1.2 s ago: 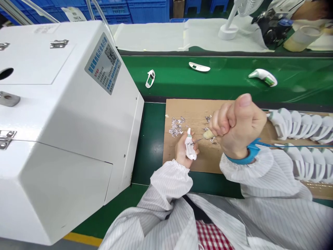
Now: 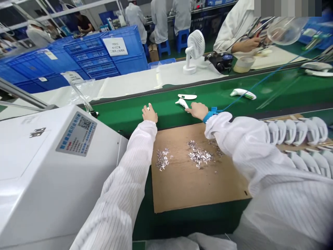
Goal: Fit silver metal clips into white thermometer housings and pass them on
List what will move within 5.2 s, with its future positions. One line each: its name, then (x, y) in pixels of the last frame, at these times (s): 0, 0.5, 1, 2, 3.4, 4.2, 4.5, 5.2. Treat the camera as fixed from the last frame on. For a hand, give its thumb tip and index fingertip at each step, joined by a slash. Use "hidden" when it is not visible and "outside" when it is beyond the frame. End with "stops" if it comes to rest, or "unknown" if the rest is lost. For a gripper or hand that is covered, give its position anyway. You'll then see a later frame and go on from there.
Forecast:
white thermometer housing: (182, 103) (275, 87) stops
white thermometer housing: (149, 109) (152, 114) (186, 196) (172, 206) (168, 204) (167, 193) (174, 188) (177, 185)
yellow-handled screwdriver: hidden hidden hidden (222, 183) hidden hidden (198, 176) (180, 179)
left hand: (156, 115)/(151, 105) (150, 108)/(154, 108) (193, 159)/(183, 150) (193, 167)/(183, 157) (172, 170)/(177, 168) (169, 160)/(173, 161) (176, 160)/(181, 159) (178, 160)/(182, 161)
right hand: (187, 110)/(191, 110) (206, 141)/(202, 143) (192, 156)/(190, 159) (191, 167)/(192, 164) (175, 154)/(175, 155) (178, 176)/(179, 178) (190, 150)/(193, 162) (190, 149)/(200, 169)

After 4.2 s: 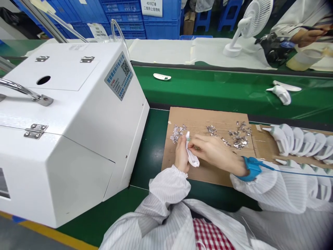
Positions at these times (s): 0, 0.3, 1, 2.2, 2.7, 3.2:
white thermometer housing: (191, 151) (194, 152) (196, 152) (195, 153) (186, 145) (177, 137)
yellow-handled screwdriver: hidden (230, 145) (211, 142) (210, 140) (215, 137) (233, 151)
left hand: (186, 134)/(188, 137) (191, 137)/(194, 138) stops
right hand: (191, 149)/(190, 152) (232, 118)/(227, 133) (242, 112)/(235, 139) (235, 112)/(230, 139) (228, 110)/(219, 136) (194, 132)/(204, 138)

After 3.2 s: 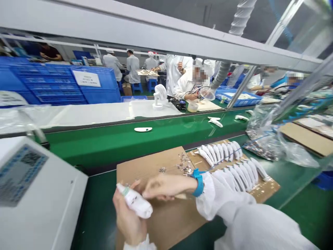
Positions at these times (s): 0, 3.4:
white thermometer housing: (135, 201) (108, 148)
yellow-handled screwdriver: (180, 197) (255, 185)
cardboard tray of white housings: (233, 170) (230, 147)
left hand: (122, 190)/(124, 182) (197, 148)/(192, 141)
right hand: (141, 196)/(155, 194) (248, 165)/(257, 164)

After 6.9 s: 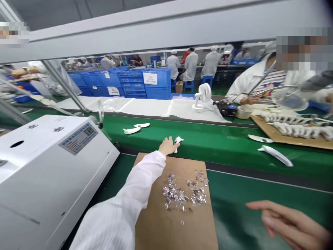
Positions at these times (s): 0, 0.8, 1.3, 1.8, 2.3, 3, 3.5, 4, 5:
white thermometer housing: (178, 142) (141, 166) (127, 195) (125, 203) (133, 209) (141, 201) (150, 206) (151, 207) (158, 206)
white thermometer housing: (132, 130) (132, 130) (137, 134) (154, 156) (155, 162) stops
left hand: (177, 145)/(172, 141) (133, 164)/(137, 150) (118, 179)/(127, 173) (116, 183)/(123, 178) (128, 193)/(133, 189) (132, 186)/(138, 182) (140, 188)/(145, 182) (148, 191)/(149, 193) (149, 186)/(154, 190)
right hand: (254, 215)/(240, 209) (183, 184)/(184, 181) (144, 140)/(147, 135) (149, 158)/(156, 153) (147, 173)/(149, 175) (134, 187)/(137, 188) (139, 203)/(142, 206) (147, 203)/(149, 201) (154, 197)/(155, 199)

